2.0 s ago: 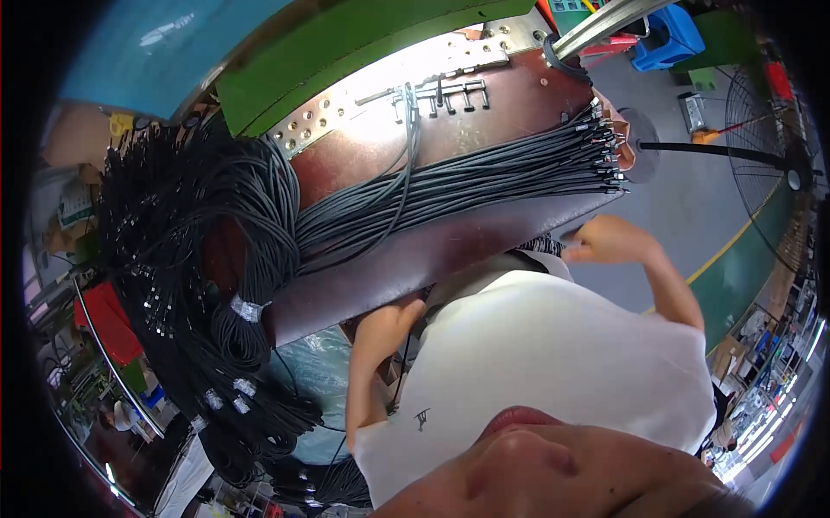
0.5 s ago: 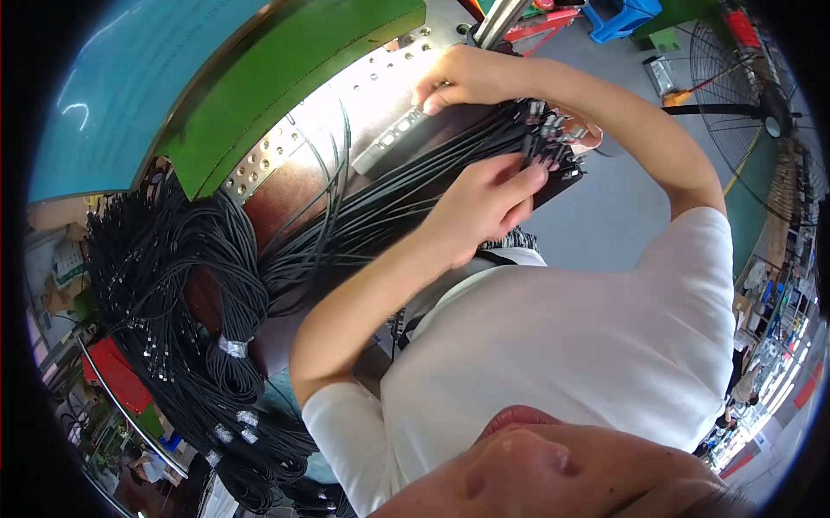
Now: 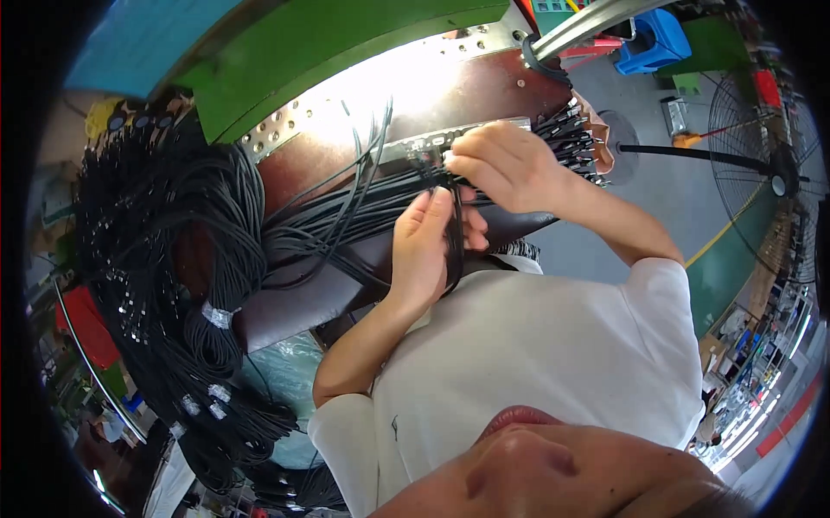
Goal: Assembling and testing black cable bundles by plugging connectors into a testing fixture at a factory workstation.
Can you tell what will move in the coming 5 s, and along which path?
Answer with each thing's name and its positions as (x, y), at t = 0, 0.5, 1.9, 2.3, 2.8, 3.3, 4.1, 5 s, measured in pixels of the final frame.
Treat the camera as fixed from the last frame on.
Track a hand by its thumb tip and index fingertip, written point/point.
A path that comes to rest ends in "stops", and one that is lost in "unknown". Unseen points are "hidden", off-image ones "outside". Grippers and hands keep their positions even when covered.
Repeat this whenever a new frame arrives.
bunch of four black cables: (364, 168) (364, 168) (364, 168) (364, 168) (364, 168) (364, 168) (368, 117) (211, 212)
bunch of four black cables: (451, 220) (430, 218) (441, 225) (446, 217) (445, 204) (466, 212) (484, 217) (484, 217)
left hand: (443, 193)/(472, 199) (404, 199)/(438, 205) (423, 196)/(457, 207) (383, 179)/(430, 171) (435, 206)/(451, 211) (467, 167)/(467, 210) (328, 39)/(352, 43) (120, 274)/(155, 241)
right hand: (473, 171)/(457, 155) (435, 149)/(432, 142) (442, 165)/(435, 157) (458, 145)/(452, 138) (483, 135)/(475, 124) (497, 132)/(494, 125) (466, 55)/(450, 40) (430, 71)/(415, 50)

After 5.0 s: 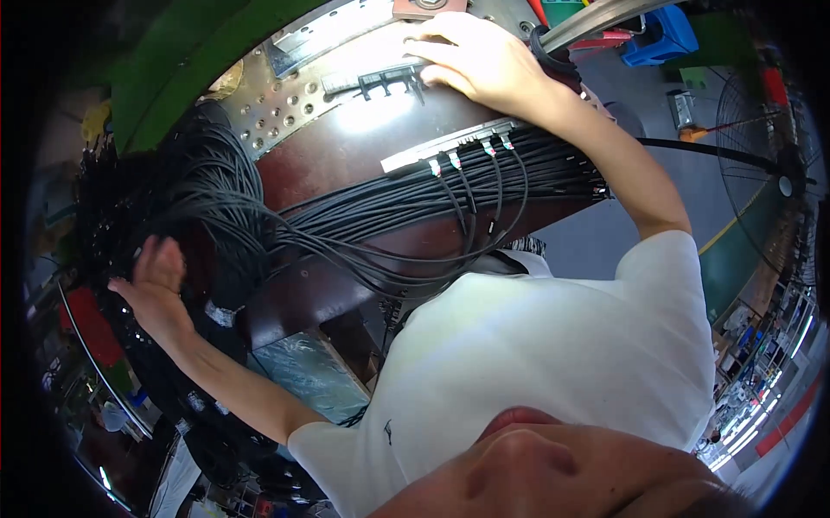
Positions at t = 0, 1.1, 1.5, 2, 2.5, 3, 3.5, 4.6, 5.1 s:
slotted metal fixture bar: (389, 71) (414, 92) stops
bunch of four black cables: (489, 218) (378, 94) (382, 94) (383, 93) (385, 91) (386, 96) (390, 94) (382, 113) (382, 113)
black plastic molding runner: (389, 84) (428, 95) stops
left hand: (125, 272)/(158, 239) (302, 46)/(306, 41) (315, 46)/(311, 25) (316, 39)/(307, 23) (322, 39)/(297, 28) (312, 50)/(288, 37) (323, 40)/(290, 28) (364, 302)/(355, 293) (353, 290)/(345, 281)
right hand: (432, 64)/(417, 43) (356, 52)/(349, 41) (364, 34)/(355, 25) (371, 26)/(359, 16) unknown

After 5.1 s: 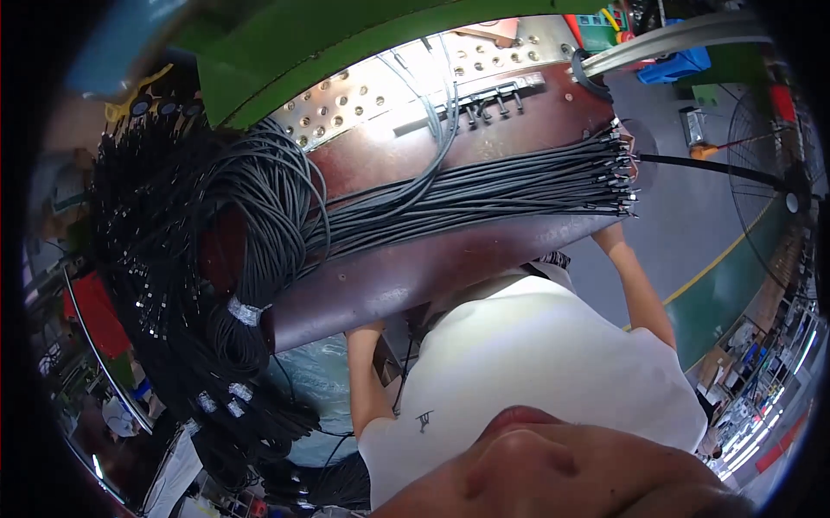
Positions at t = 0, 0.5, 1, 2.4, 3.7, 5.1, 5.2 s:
slotted metal fixture bar: (469, 105) (469, 105) (483, 116) (480, 152) (482, 152) (501, 149) (502, 149)
bunch of four black cables: hidden hidden hidden (493, 216) (480, 232) (533, 215) (529, 220)
left hand: (377, 298)/(369, 289) (420, 318)/(421, 301) (420, 225)/(388, 166) (487, 196)/(508, 201) (463, 218)/(481, 223) (518, 175)/(515, 218) (516, 170)/(520, 222)
right hand: (584, 212)/(579, 199) (629, 179)/(629, 164) (488, 121)/(485, 78) (496, 145)/(490, 131) (504, 159)/(500, 151) (533, 161)/(520, 151) (537, 159)/(534, 150)

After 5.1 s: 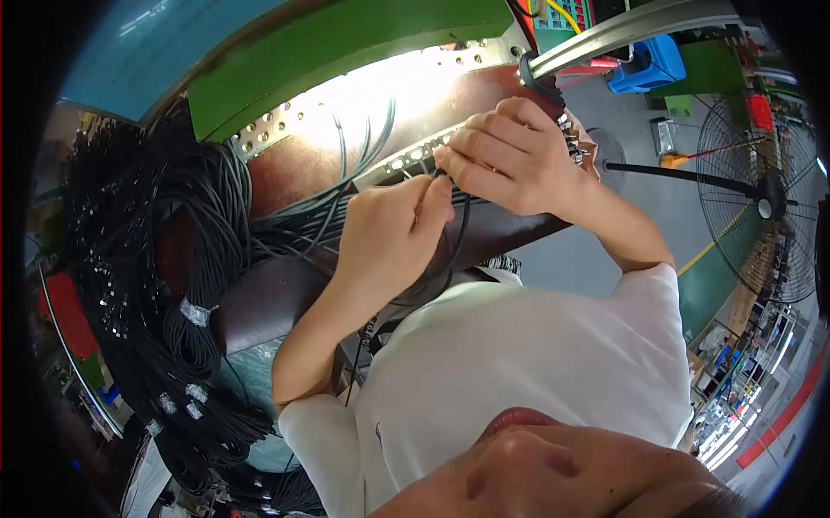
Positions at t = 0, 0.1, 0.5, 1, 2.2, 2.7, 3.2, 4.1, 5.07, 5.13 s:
slotted metal fixture bar: (425, 153) (425, 153) (428, 146) (423, 153) (423, 153) (337, 48) hidden hidden hidden hidden
bunch of four black cables: (363, 149) (363, 149) (363, 149) (363, 149) (201, 231) hidden hidden hidden hidden hidden
bunch of four black cables: (447, 220) (439, 225) (450, 215) (451, 214) (451, 214) (358, 127) (377, 102) (375, 108) (377, 118) (377, 118)
left hand: (446, 179)/(446, 224) (441, 174)/(446, 228) (412, 201)/(410, 178) (292, 107)/(297, 88) (181, 242)/(231, 238) (351, 53)/(375, 68) (298, 51)/(298, 35) (313, 56)/(287, 43) (330, 309)/(324, 300) unknown
right hand: (464, 165)/(448, 154) (468, 163)/(462, 153) (479, 133)/(473, 125) (475, 90)/(464, 80) (426, 149)/(409, 114) (368, 54)/(347, 28) (373, 24)/(378, 16) (400, 24)/(402, 21) (542, 228)/(542, 212) (543, 226)/(542, 210)

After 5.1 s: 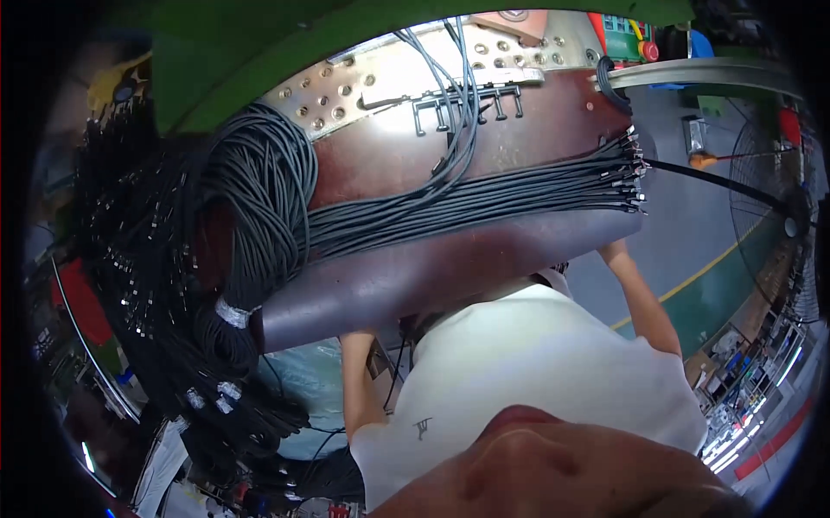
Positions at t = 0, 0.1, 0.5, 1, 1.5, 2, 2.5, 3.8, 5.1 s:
slotted metal fixture bar: (451, 91) (451, 91) (451, 91) (443, 98) (460, 91) (460, 91) (460, 91) (507, 176) (515, 170)
bunch of four black cables: (454, 97) (454, 97) (454, 97) (454, 97) (403, 141) (456, 150) stops
bunch of four black cables: hidden hidden hidden hidden hidden (597, 184) (539, 210) (475, 232) (503, 248)
black plastic molding runner: (467, 107) (467, 107) (467, 107) (458, 110) (670, 135) hidden hidden hidden hidden
right hand: (587, 229)/(587, 213) (588, 227)/(588, 211) (588, 217)/(585, 207) (490, 105)/(507, 67) (660, 189)/(673, 177) (580, 230)/(580, 214) (533, 205)/(491, 202) (500, 169)/(495, 154) (510, 179)/(513, 165)

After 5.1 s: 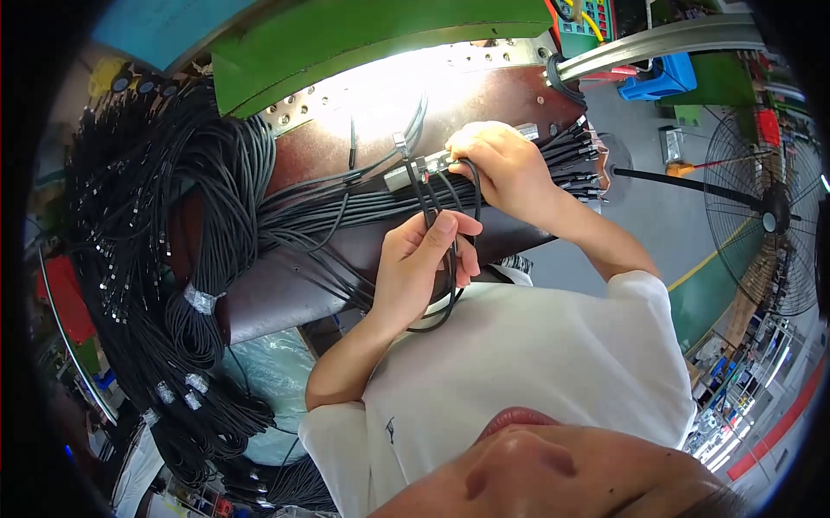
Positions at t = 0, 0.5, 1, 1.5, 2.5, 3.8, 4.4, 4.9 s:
slotted metal fixture bar: (460, 154) (458, 159) (457, 154) (465, 157) (466, 149) (468, 149) (468, 149) (411, 136)
slotted metal fixture bar: hidden hidden hidden hidden hidden (362, 31) (382, 92) (383, 86)
bunch of four black cables: (396, 140) (396, 140) (396, 140) (396, 140) (396, 140) (371, 113) (153, 221) hidden
bunch of four black cables: (447, 227) (467, 237) (474, 215) (488, 220) (484, 217) (490, 227) (490, 227) (468, 222)
left hand: (444, 212)/(475, 228) (475, 207)/(494, 235) (475, 210)/(485, 239) (500, 218)/(482, 238) (408, 174)/(427, 154) (358, 48)/(388, 60) (75, 282)/(86, 254) (471, 219)/(489, 209)
right hand: (459, 167)/(460, 152) (477, 160)/(469, 151) (494, 150)/(491, 143) (513, 149)/(510, 140) (505, 145)/(524, 145) (418, 0)/outside (414, 88)/(417, 72) (444, 145)/(432, 122)

